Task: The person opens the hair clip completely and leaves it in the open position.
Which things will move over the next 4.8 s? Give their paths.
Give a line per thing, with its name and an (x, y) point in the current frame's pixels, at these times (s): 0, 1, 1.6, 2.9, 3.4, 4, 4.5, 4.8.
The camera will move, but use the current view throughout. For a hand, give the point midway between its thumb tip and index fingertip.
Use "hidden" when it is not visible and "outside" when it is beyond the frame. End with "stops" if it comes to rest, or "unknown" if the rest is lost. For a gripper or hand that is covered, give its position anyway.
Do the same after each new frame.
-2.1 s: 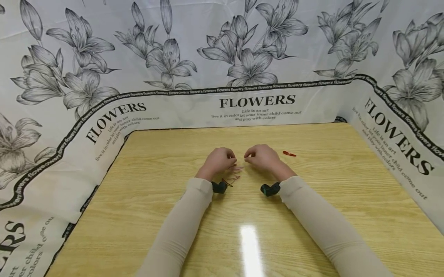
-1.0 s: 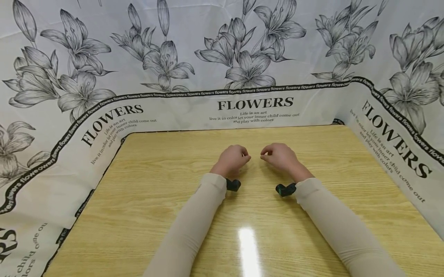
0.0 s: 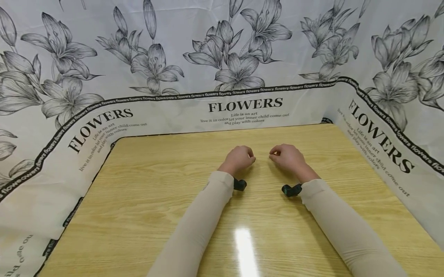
left hand: (260, 159) (266, 158) (271, 155) (279, 155) stops
right hand: (277, 156) (288, 155) (289, 157) stops

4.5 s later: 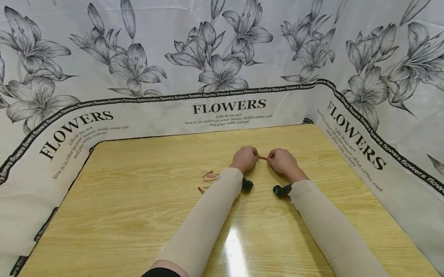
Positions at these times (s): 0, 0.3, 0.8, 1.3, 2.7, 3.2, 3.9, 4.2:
red hair clip: (263, 158) (261, 157) (259, 156) (255, 156) (238, 156) (230, 157) (221, 161) (218, 163)
left hand: (264, 157) (262, 157) (260, 156) (256, 155) (240, 157) (232, 158) (223, 162) (221, 164)
right hand: (275, 160) (273, 159) (271, 158) (267, 157) (250, 156) (242, 157) (233, 161) (231, 163)

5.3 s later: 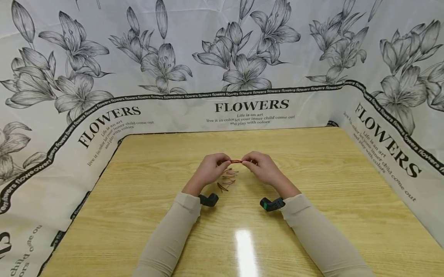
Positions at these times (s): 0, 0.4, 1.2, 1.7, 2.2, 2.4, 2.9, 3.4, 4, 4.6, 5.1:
red hair clip: (237, 162) (236, 161) (236, 163) (236, 164) (236, 165) (236, 165) (237, 167) (237, 169) (238, 173) (239, 177) (239, 180)
left hand: (238, 162) (239, 163) (238, 162) (238, 163) (238, 163) (238, 164) (239, 165) (240, 169) (240, 175) (241, 179) (240, 183)
right hand: (249, 162) (249, 161) (249, 163) (249, 164) (249, 164) (249, 164) (249, 165) (251, 168) (250, 170) (249, 172) (248, 175)

